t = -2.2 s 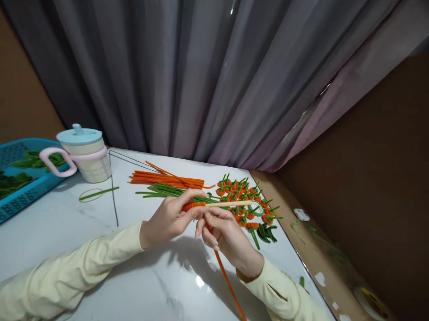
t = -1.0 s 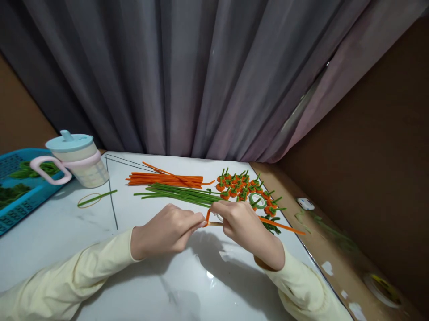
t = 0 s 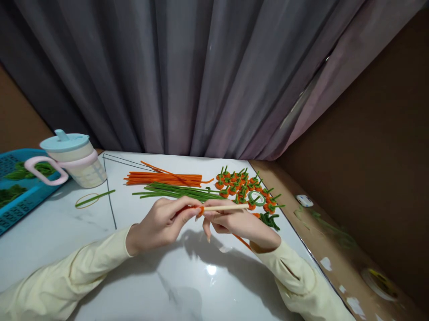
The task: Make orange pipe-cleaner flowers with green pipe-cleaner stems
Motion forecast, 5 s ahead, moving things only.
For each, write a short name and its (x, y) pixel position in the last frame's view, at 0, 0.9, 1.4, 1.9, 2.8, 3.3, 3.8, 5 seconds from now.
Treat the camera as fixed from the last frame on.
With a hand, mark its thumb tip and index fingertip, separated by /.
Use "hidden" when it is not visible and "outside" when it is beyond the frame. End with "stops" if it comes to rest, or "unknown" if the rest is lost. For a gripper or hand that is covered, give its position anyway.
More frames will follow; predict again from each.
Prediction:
wooden stick: (214, 208) (214, 233) (221, 229) (206, 199) (214, 212) (205, 205) (219, 228) (218, 231)
orange pipe cleaner: (202, 211) (206, 229) (205, 228) (203, 212) (203, 213) (205, 211) (207, 225) (206, 227)
left hand: (197, 208)/(203, 210) (202, 227)/(203, 237) (199, 223)/(212, 224) (194, 205)/(202, 202) (194, 214)/(208, 210) (193, 209)/(204, 205) (199, 223)/(210, 218) (200, 221)/(207, 228)
right hand: (201, 211)/(198, 221) (215, 222)/(216, 233) (205, 220)/(208, 239) (214, 229)/(212, 236) (202, 214)/(199, 231) (231, 226)/(216, 230) (207, 214)/(215, 228) (209, 214)/(214, 228)

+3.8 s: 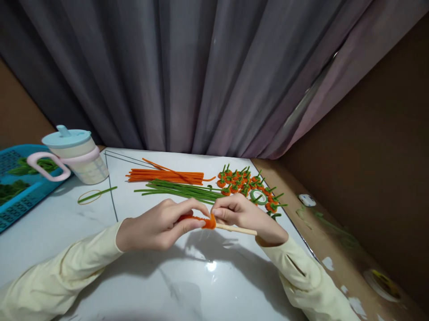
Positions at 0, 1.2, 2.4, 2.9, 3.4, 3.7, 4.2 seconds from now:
wooden stick: (221, 226) (219, 229) (217, 215) (206, 199) (213, 227) (209, 192) (206, 225)
orange pipe cleaner: (208, 223) (207, 225) (204, 213) (203, 203) (201, 222) (204, 194) (197, 221)
left hand: (200, 221)/(211, 216) (202, 219)/(209, 226) (198, 205)/(206, 211) (182, 205)/(201, 200) (196, 214)/(204, 220) (183, 198)/(204, 193) (191, 215)/(201, 223)
right hand: (208, 211)/(216, 226) (210, 212)/(216, 226) (209, 208)/(211, 221) (220, 214)/(212, 218) (207, 218)/(208, 227) (206, 193)/(206, 207) (219, 216)/(208, 227)

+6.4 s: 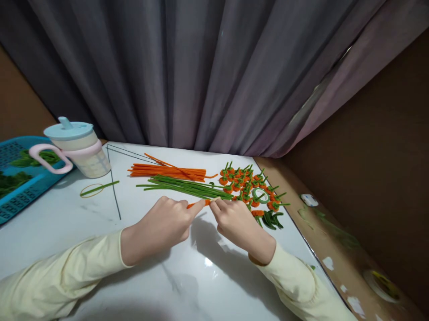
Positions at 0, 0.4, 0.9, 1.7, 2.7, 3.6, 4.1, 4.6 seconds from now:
wooden stick: (210, 201) (212, 229) (209, 252) (210, 231) (209, 234) (210, 226) (215, 223) (218, 218)
orange pipe cleaner: (200, 203) (202, 225) (203, 247) (209, 230) (207, 233) (208, 224) (215, 222) (219, 220)
left hand: (178, 215)/(204, 202) (192, 219)/(204, 227) (188, 239)/(207, 241) (198, 227)/(197, 231) (190, 228)/(203, 232) (202, 222)/(209, 210) (214, 203)/(216, 210) (223, 204)/(223, 210)
right hand: (220, 211)/(214, 213) (216, 222)/(209, 233) (210, 249)/(206, 256) (222, 237)/(213, 234) (214, 235)/(213, 246) (219, 226)/(216, 237) (220, 226)/(215, 236) (222, 225)/(218, 231)

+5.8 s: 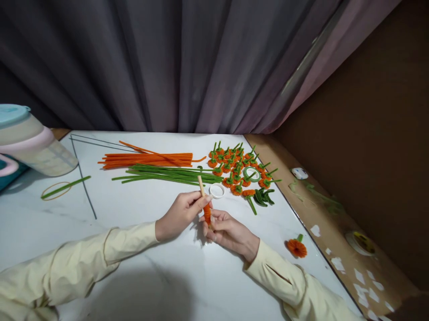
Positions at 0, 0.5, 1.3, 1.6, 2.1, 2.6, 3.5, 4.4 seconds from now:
wooden stick: (206, 204) (206, 205) (207, 205) (206, 193) (195, 179) (198, 190) (193, 212) (195, 215)
orange pipe cleaner: (207, 212) (207, 213) (208, 217) (208, 204) (199, 186) (201, 193) (192, 209) (193, 211)
left hand: (212, 197)/(208, 211) (212, 197)/(207, 212) (214, 205)/(208, 226) (215, 192)/(212, 211) (200, 177)/(211, 185) (203, 186)/(207, 194) (194, 197)/(194, 208) (195, 201)/(194, 214)
right hand: (209, 222)/(203, 222) (208, 219)/(202, 223) (207, 215)/(208, 218) (206, 200)/(208, 204) (201, 189)/(205, 181) (204, 197)/(202, 179) (211, 217)/(204, 217) (217, 219)/(207, 217)

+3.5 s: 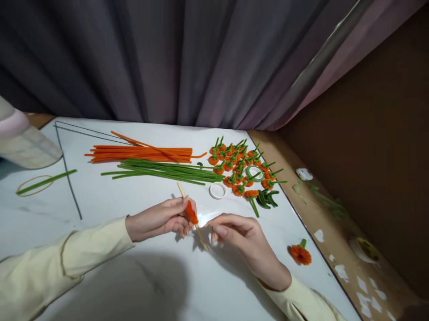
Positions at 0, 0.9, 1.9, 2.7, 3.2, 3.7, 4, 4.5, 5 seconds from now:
wooden stick: (192, 217) (194, 221) (193, 219) (194, 221) (194, 220) (191, 218) (192, 220) (189, 219) (189, 230)
orange pipe cleaner: (191, 213) (192, 216) (192, 217) (194, 219) (193, 219) (193, 222) (193, 223) (189, 223) (187, 226)
left hand: (194, 200)/(193, 212) (194, 204)/(193, 219) (196, 205)/(194, 221) (196, 206)/(195, 221) (196, 206)/(195, 222) (196, 209)/(195, 223) (197, 211)/(194, 225) (194, 209)/(191, 224) (191, 212)/(190, 226)
right hand: (214, 227)/(206, 226) (222, 231)/(210, 228) (247, 242)/(250, 249) (260, 258)/(252, 253) (263, 249)/(253, 253) (182, 248)/(181, 277) (191, 258)/(187, 278) outside/(205, 319) (182, 247)/(189, 267)

